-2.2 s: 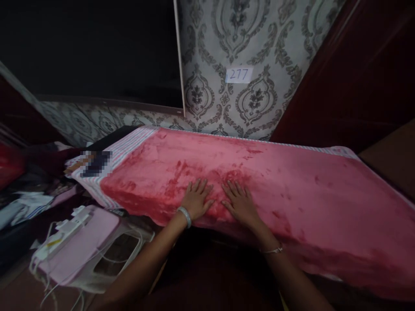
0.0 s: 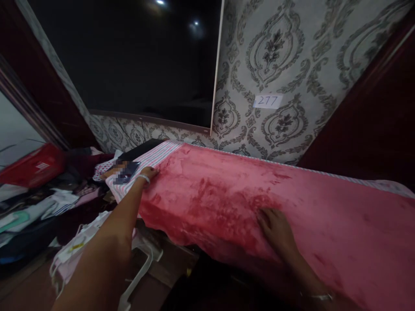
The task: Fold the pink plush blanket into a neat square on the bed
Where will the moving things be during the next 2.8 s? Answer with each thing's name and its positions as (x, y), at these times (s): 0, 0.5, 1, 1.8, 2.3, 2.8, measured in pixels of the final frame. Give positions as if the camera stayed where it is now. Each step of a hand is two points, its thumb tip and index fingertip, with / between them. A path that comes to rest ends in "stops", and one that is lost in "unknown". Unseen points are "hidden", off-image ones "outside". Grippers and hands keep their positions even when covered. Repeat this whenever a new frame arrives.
pink plush blanket: (269, 212) (267, 209) (266, 207) (277, 210) (296, 219) (270, 213)
left hand: (161, 169)/(156, 174) (158, 171)/(155, 170) (161, 168)/(159, 169) (156, 154)/(156, 155) (144, 139)/(141, 140) unknown
right hand: (261, 214)/(257, 212) (263, 209)/(262, 209) (268, 205)/(268, 209) (279, 199)/(280, 202) (270, 206)/(270, 200) (275, 204)/(273, 206)

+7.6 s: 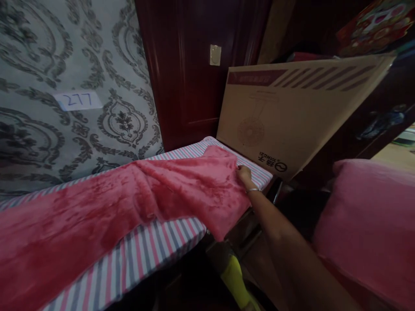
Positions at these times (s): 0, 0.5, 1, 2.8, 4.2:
pink plush blanket: (117, 203) (101, 211) (96, 208) (91, 230) (81, 227)
right hand: (236, 171)/(235, 170) (235, 148)/(236, 151) (208, 104)/(208, 105) (219, 188)/(218, 178) (205, 166)/(209, 169)

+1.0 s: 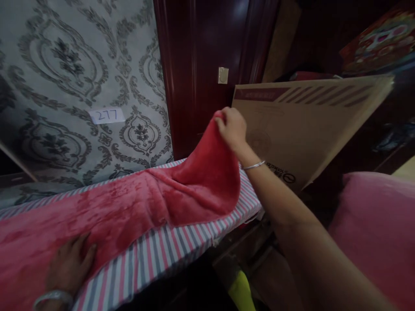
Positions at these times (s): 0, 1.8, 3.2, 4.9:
pink plush blanket: (120, 207) (117, 227) (108, 223) (90, 235)
left hand: (93, 241)/(91, 240) (164, 252)/(164, 248) unknown
right hand: (218, 119)/(218, 120) (228, 195)/(226, 186) (214, 175)/(218, 177) (234, 197)/(236, 194)

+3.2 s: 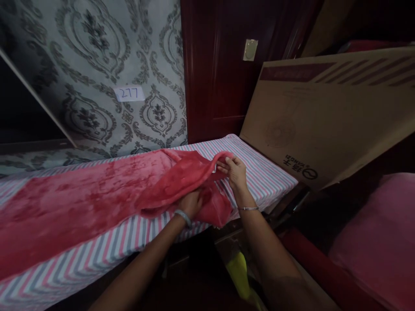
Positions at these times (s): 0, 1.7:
pink plush blanket: (126, 186) (112, 190)
right hand: (223, 157)/(227, 160) (241, 179)/(243, 176)

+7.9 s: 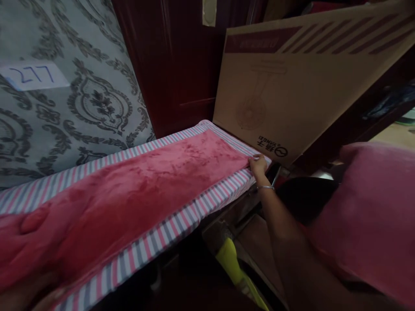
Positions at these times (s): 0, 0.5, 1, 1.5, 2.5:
pink plush blanket: (91, 220) (120, 203) (141, 199) (153, 189) (157, 178)
right hand: (249, 160)/(252, 156) (221, 137)/(220, 134) unknown

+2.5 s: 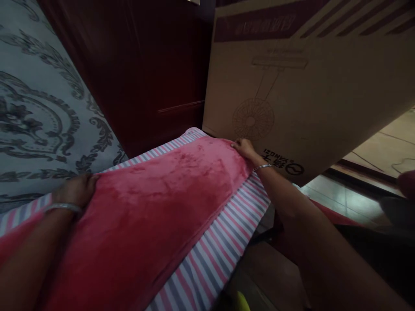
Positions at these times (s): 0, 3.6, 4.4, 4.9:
pink plush blanket: (126, 229) (98, 269) hidden hidden
right hand: (231, 147)/(232, 147) (135, 239)/(135, 220) outside outside

